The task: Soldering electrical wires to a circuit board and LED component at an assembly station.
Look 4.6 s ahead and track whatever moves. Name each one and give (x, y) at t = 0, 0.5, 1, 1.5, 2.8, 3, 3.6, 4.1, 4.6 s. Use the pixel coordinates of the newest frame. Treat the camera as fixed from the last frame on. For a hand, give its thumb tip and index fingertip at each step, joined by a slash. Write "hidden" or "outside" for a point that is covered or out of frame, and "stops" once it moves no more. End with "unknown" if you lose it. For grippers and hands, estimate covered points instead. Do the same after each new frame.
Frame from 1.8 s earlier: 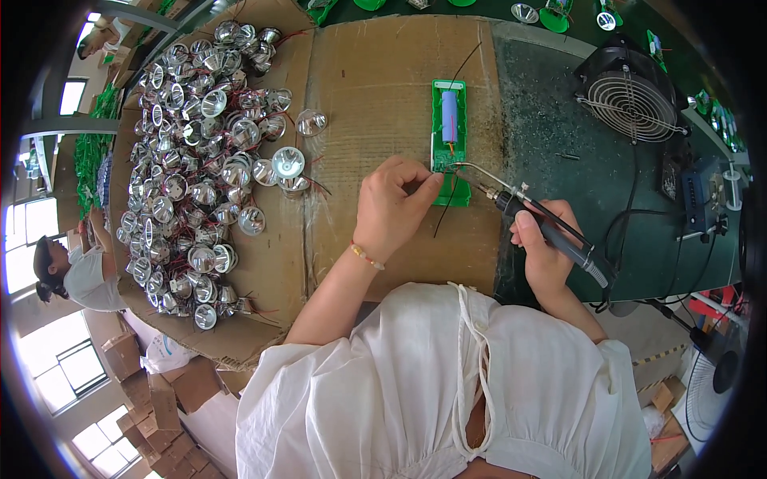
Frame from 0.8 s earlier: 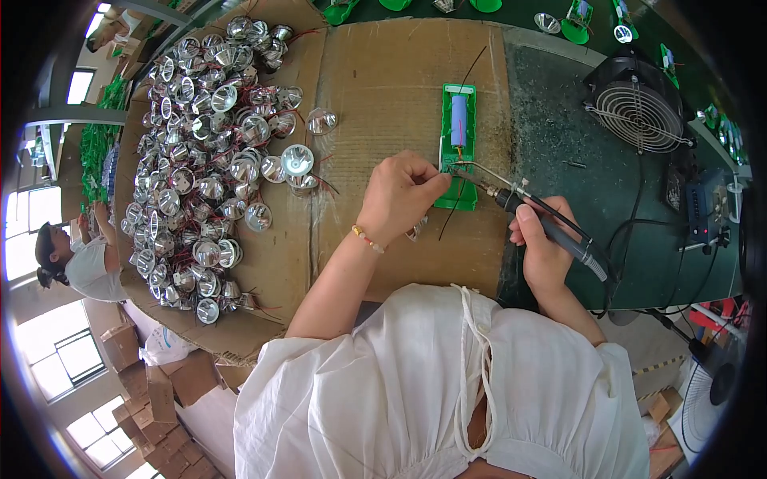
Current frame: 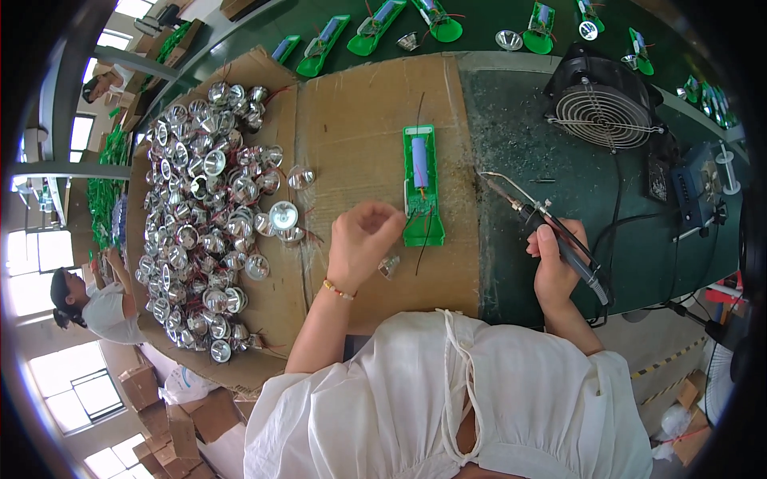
soldering iron with solder feeder: (556, 242) (553, 239) (556, 239) (561, 224) (556, 254) (554, 260) (528, 260) (538, 261) (538, 260)
green flashlight housing with battery: (421, 186) (502, 15) (493, 8) stops
green flashlight housing with battery: (376, 26) (376, 26) (391, 52) (430, 185) stops
silver LED reflector with wires: (388, 266) (491, 42) stops
silver LED reflector with wires: (283, 216) hidden hidden hidden (391, 221) hidden hidden hidden (399, 237)
left hand: (407, 221)/(400, 227) (483, 24)/(465, 23) (400, 84)/(377, 66) (335, 189)/(302, 183) (411, 201)/(406, 194) (413, 213)/(410, 215) (428, 217)/(421, 223) (428, 217)/(421, 224) (420, 224)/(412, 226)
right hand: (544, 224)/(549, 221) (533, 222)/(539, 221) (530, 223)/(535, 220) (546, 211)/(548, 209) (539, 236)/(543, 232) (532, 246)/(538, 241) (501, 245)/(510, 239) (510, 245)/(519, 242) (508, 244)/(517, 243)

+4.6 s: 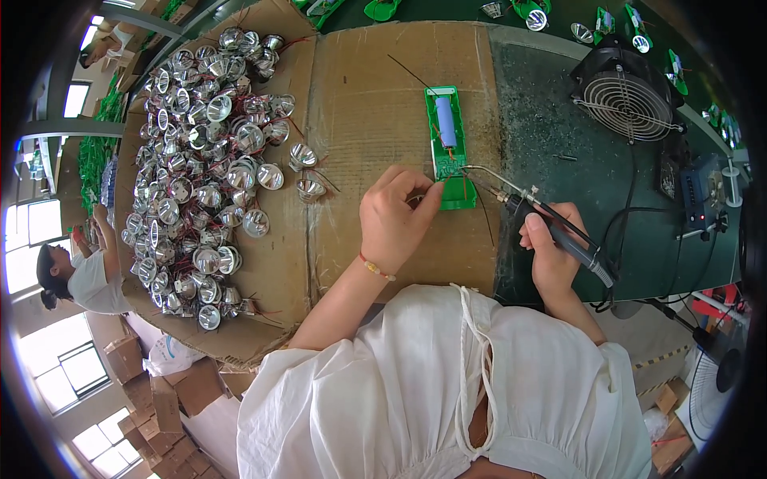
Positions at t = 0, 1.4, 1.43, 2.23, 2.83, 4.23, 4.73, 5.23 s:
soldering iron with solder feeder: (557, 232) (563, 218) (566, 218) (579, 202) (548, 191) (498, 87) (490, 87) (491, 93)
green flashlight housing with battery: outside outside outside outside outside (607, 26) stops
green flashlight housing with battery: (448, 147) (444, 150) (444, 151) outside stops
silver LED reflector with wires: (415, 199) (424, 220) (424, 220) (488, 6) stops
left hand: (438, 186)/(429, 188) (436, 180)/(425, 184) (431, 179)/(421, 183) outside (545, 169)/(552, 181) (492, 73)/(501, 76) (487, 74)/(496, 79) (483, 79)/(494, 82)
right hand: (530, 213)/(536, 214) (543, 198)/(548, 198) (543, 195)/(547, 196) (564, 177)/(570, 175) (511, 225)/(547, 171) (605, 21)/(608, 24) (585, 3)/outside outside

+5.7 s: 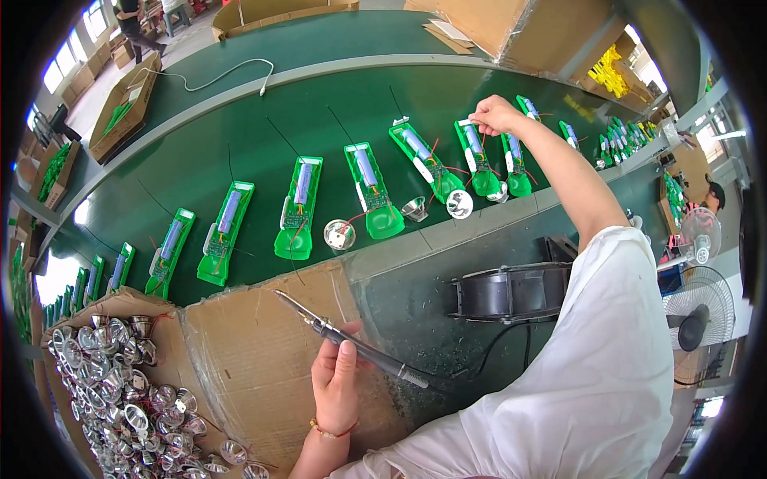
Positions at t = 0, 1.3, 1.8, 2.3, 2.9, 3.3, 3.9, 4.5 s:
soldering iron with solder feeder: (357, 347) (346, 348) (337, 350) (333, 348) (332, 346) hidden hidden (331, 336)
small white plastic piece: (400, 121) (400, 121) (400, 121) (399, 103) (406, 111) (400, 131) (407, 131) (338, 183)
left hand: (345, 341)/(354, 324) (335, 342)/(346, 326) (327, 343)/(340, 328) stops
right hand: (467, 114)/(476, 122) (467, 117)/(477, 124) (437, 96)/(433, 82) (408, 106)/(409, 102) (419, 103)/(419, 104) (408, 119)/(411, 119) (416, 123)/(422, 124) (470, 292)/(466, 286)

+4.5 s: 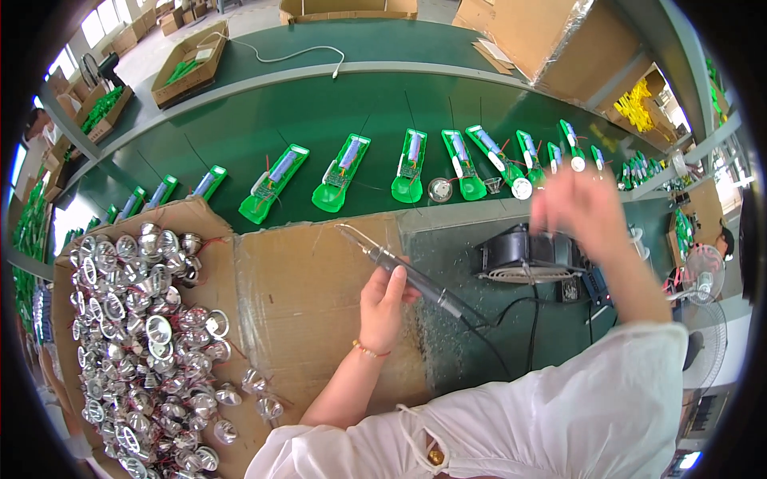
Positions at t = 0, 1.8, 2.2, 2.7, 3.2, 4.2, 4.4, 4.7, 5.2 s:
soldering iron with solder feeder: (403, 272) (493, 337) (505, 364) (509, 386) (482, 395) (485, 384) (480, 383) (474, 378) (482, 369)
green flashlight housing with battery: (410, 165) (341, 271) (387, 345) stops
green flashlight housing with battery: (342, 171) (304, 273) (307, 298) stops
left hand: (399, 266)/(408, 260) (326, 304)/(323, 297) (320, 385)/(301, 377) (299, 377)/(295, 375) (373, 377)/(368, 377) (378, 368)/(374, 372) (379, 367)/(374, 371) (380, 370)/(375, 374) (372, 364)/(370, 369)
right hand: (548, 203)/(541, 207) (473, 332)/(478, 326) (490, 359)/(495, 349) (487, 385)/(493, 373) (459, 395)/(463, 385) (463, 381)/(465, 371) (457, 381)/(461, 373) (451, 375)/(453, 367) (462, 363)/(459, 357)

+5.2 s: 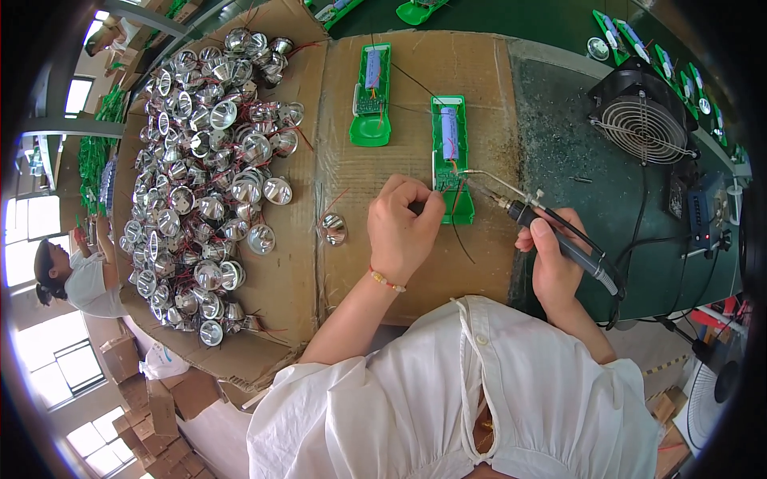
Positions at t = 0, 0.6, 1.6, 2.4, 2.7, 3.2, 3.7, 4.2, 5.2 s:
soldering iron with solder feeder: (558, 239) (598, 244) (590, 226) (595, 268) (600, 280) (548, 279) (543, 285) (554, 280) (568, 275)
green flashlight housing with battery: (372, 96) (372, 96) (383, 109) (451, 185) stops
silver LED reflector with wires: hidden (427, 247) (561, 44) stops
silver LED reflector with wires: (333, 229) (333, 229) hidden (385, 223) (402, 240) (432, 270) stops
left hand: (433, 194)/(429, 201) (420, 196)/(417, 199) (398, 125)/(385, 75) (401, 231)/(364, 190) (402, 202)/(394, 196) (431, 229)/(422, 230) (431, 224)/(423, 228) (433, 225)/(425, 227) (438, 219)/(431, 224)
right hand: (537, 220)/(536, 215) (584, 222)/(584, 220) (574, 204)/(574, 205) (586, 246)/(584, 240) (590, 260)/(589, 252) (525, 268)/(533, 258) (520, 267)/(528, 258) (535, 265)/(543, 256) (556, 256)/(559, 249)

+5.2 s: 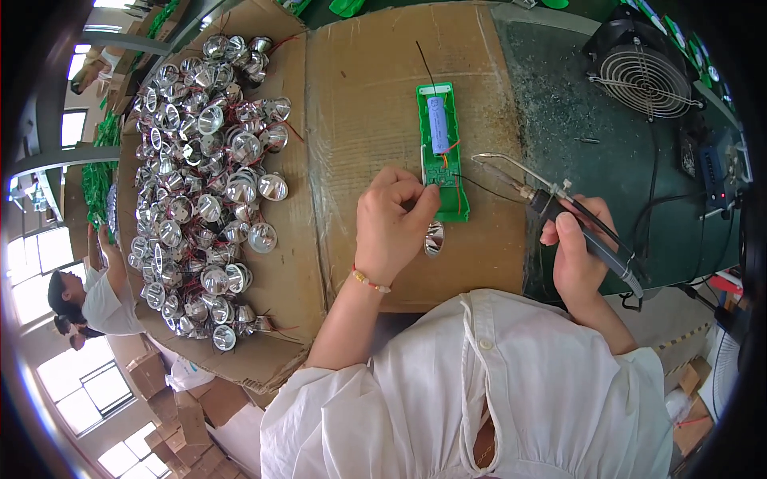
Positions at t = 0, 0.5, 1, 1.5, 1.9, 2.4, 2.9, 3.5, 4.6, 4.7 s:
soldering iron with solder feeder: (578, 234) (611, 213) (598, 225) (597, 218) (609, 207) (623, 212) (602, 225) (593, 211) (600, 223) (597, 221)
green flashlight housing with battery: (441, 151) (450, 83) outside outside outside outside hidden hidden hidden hidden
green flashlight housing with battery: outside outside outside (480, 10) (485, 114) stops
silver LED reflector with wires: (433, 238) (441, 164) outside outside outside outside outside hidden hidden hidden
silver LED reflector with wires: (278, 109) (278, 109) hidden hidden hidden hidden hidden hidden (439, 200) (436, 188)
left hand: (432, 187)/(427, 193) (421, 127)/(417, 135) outside (455, 31)/(445, 27) (347, 110)/(342, 89) (313, 78)/(312, 78) (463, 152)/(454, 159) (470, 159)/(461, 164) (468, 174)/(465, 169) (472, 165)/(466, 163)
right hand: (562, 213)/(564, 205) (588, 186)/(591, 184) (570, 210)/(579, 201) (572, 194)/(577, 191) (594, 179)/(592, 175) (608, 182)/(605, 177) (578, 206)/(588, 196) (563, 189)/(571, 184) (579, 200)/(581, 195) (574, 198)/(578, 193)

